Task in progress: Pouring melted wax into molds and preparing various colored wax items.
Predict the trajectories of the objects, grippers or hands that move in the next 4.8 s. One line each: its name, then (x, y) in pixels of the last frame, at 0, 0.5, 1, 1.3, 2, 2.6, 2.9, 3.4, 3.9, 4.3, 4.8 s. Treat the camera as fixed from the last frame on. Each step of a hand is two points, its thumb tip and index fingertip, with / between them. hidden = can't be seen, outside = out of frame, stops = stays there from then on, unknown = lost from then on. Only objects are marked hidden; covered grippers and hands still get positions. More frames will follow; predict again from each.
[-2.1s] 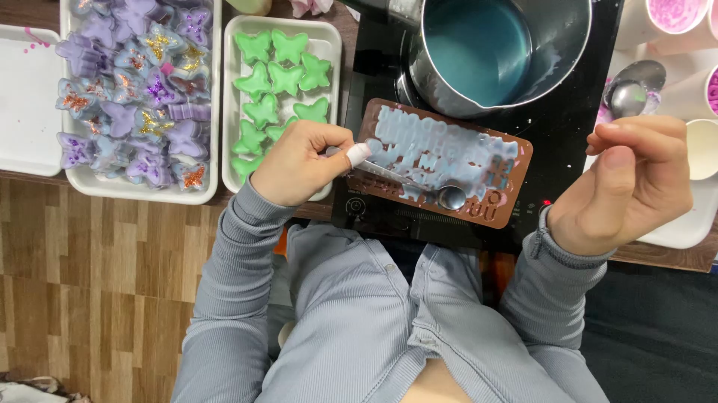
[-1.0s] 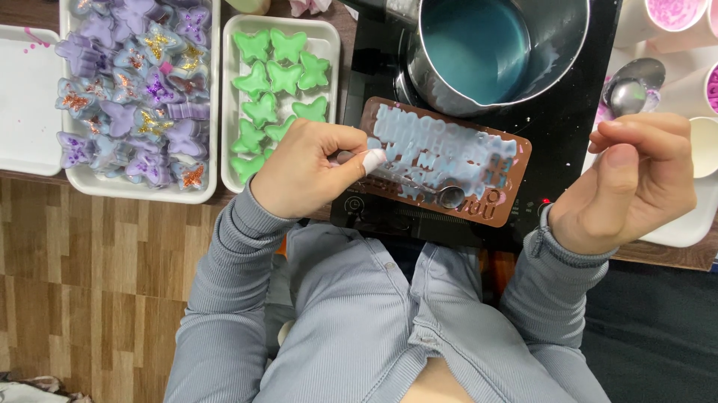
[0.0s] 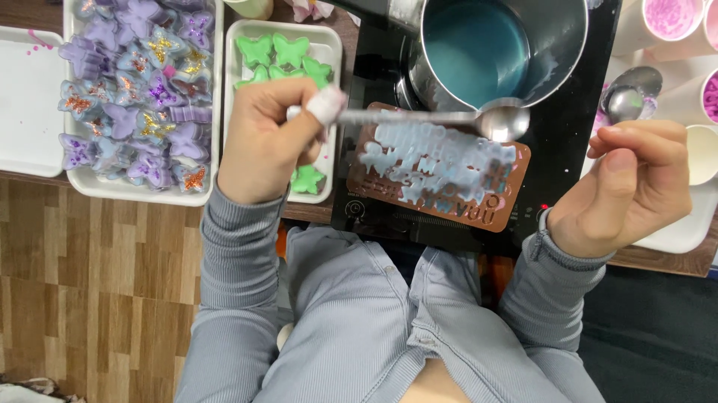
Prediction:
long-handled metal spoon: (413, 118) (419, 15) (454, 44) (457, 67) (441, 71) (414, 167) (421, 179) (428, 180) (431, 180) stops
left hand: (333, 96)/(322, 136) (387, 1)/(362, 44) (435, 24)/(405, 56) (425, 42)/(402, 76) (369, 54)/(352, 95) (355, 141)/(334, 173) (373, 155)/(351, 182) (392, 160)/(376, 172) (404, 161)/(377, 175) (412, 163)/(383, 176) (414, 166)/(387, 177)

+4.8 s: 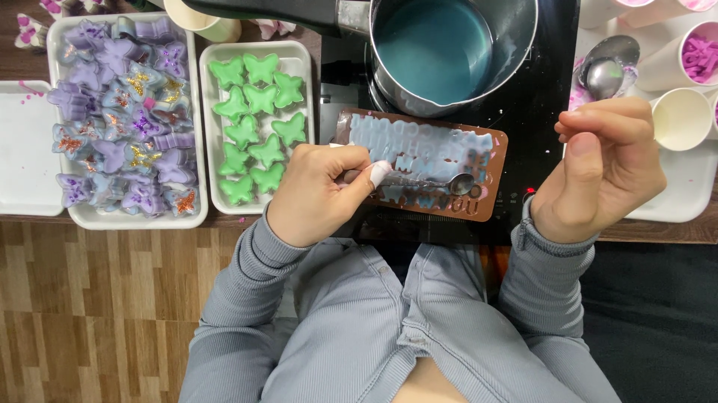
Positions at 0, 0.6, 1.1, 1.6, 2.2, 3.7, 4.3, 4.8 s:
long-handled metal spoon: (407, 181) (394, 167) (377, 70) (383, 23) (421, 57) (389, 182) stops
left hand: (383, 168)/(359, 181) (336, 154)/(326, 180) (293, 73)/(290, 115) (356, 16)/(335, 45) (381, 36)/(370, 73) (334, 162)/(323, 187) (349, 163)/(333, 186) (356, 164)/(332, 184)
right hand: (583, 130)/(570, 123) (587, 129)/(574, 119) (587, 130)/(583, 115) (587, 133)/(581, 115) (592, 131)/(586, 115) (584, 131)/(574, 117) stops

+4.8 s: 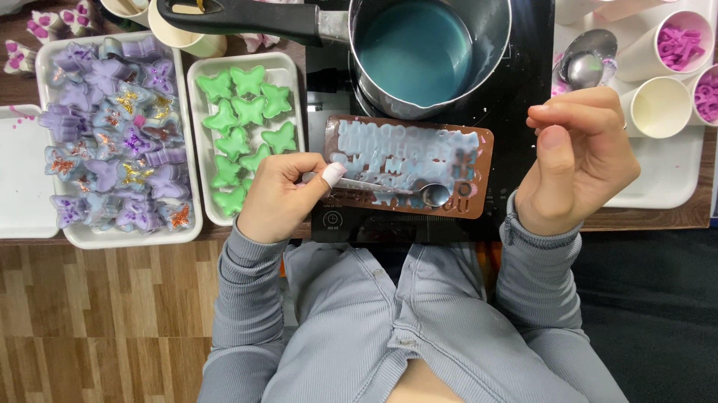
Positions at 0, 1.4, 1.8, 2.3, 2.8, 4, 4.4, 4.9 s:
long-handled metal spoon: (378, 188) (378, 193) (380, 196) (381, 192) (386, 199) (376, 173) (344, 68) (354, 34)
left hand: (339, 169)/(318, 190) (347, 176)/(324, 193) (358, 182)/(335, 195) (362, 187)/(335, 201) (367, 191)/(338, 205) (320, 161)/(307, 191) (276, 72)/(277, 115) (328, 34)/(315, 66)
right hand: (552, 125)/(545, 108) (554, 123)/(543, 108) (552, 124)/(543, 110) (553, 122)/(544, 109) (554, 124)/(545, 109) (557, 122)/(549, 109) (552, 122)/(546, 108) (543, 129)/(533, 119)

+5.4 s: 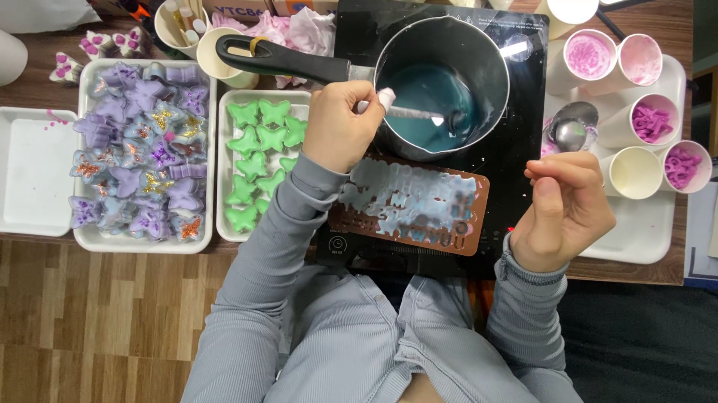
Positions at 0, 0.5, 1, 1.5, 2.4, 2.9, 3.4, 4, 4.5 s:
long-handled metal spoon: (415, 113) (409, 116) (403, 163) (405, 219) (403, 226) (405, 227) (407, 229) (411, 232) (413, 232)
left hand: (391, 92)/(371, 115) (359, 102)/(350, 132) (344, 147)/(335, 176) (363, 201)/(349, 222) (373, 210)/(353, 223) (376, 213)/(357, 225) (384, 216)/(363, 228) (392, 225)/(369, 234) (396, 234)/(373, 238)
right hand: (545, 178)/(534, 169) (544, 178)/(535, 169) (551, 181)/(545, 168) (555, 178)/(547, 166) stops

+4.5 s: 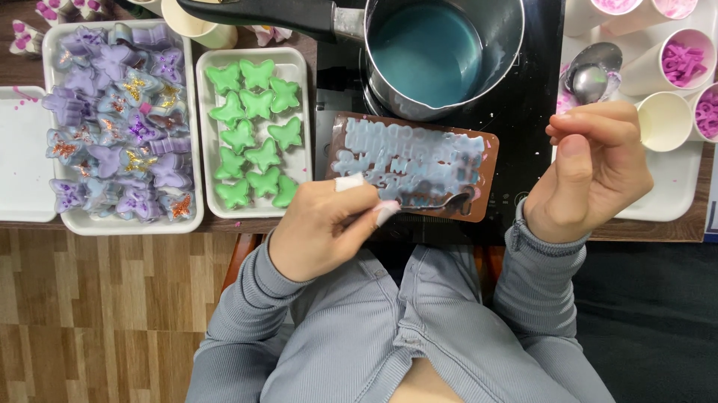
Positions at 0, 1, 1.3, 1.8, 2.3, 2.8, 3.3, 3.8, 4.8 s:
long-handled metal spoon: (411, 207) (354, 62) (360, 51) (349, 29) (388, 41) (412, 64) (392, 65) (376, 74) (294, 172)
left hand: (391, 210)/(366, 215) (295, 63)/(291, 100) (313, 42)/(305, 83) (312, 16)/(299, 59) (367, 27)/(345, 65) (374, 43)/(365, 80) (328, 52)/(314, 90) (301, 66)/(290, 105) (238, 159)/(236, 186)
right hand: (573, 132)/(566, 118) (578, 131)/(571, 120) (579, 131)/(572, 117) (576, 132)/(569, 118) (575, 136)/(568, 122) (575, 136)/(570, 121) (576, 134)/(568, 121) (573, 135)/(566, 118) (544, 124)/(534, 115)

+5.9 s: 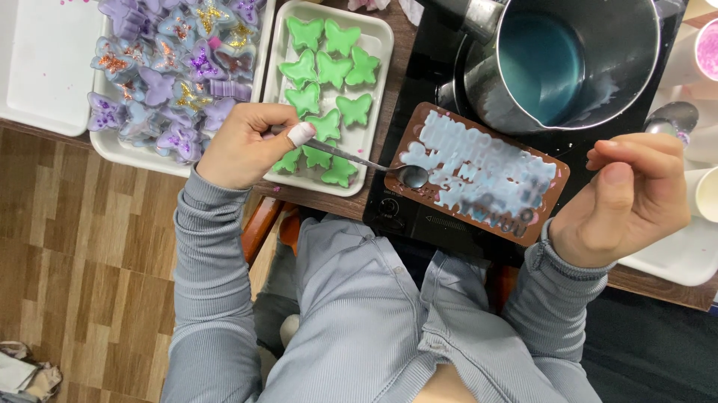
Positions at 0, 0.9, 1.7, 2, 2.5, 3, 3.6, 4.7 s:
long-handled metal spoon: (348, 156) (341, 157) (369, 127) (438, 26) (515, 30) (512, 71) (444, 82) (337, 158)
left hand: (309, 130)/(296, 145) (303, 134)/(289, 141) (307, 91)/(300, 118) (374, 3)/(358, 46) (511, 18)/(475, 37) (480, 38)/(455, 73) (373, 50)/(358, 91) (293, 131)/(283, 155)
right hand: (619, 162)/(605, 151) (622, 160)/(609, 149) (647, 163)/(633, 151) (648, 172)/(635, 159) (647, 181)/(640, 163) (658, 181)/(647, 165) (652, 177)/(634, 164) (637, 169)/(621, 157)

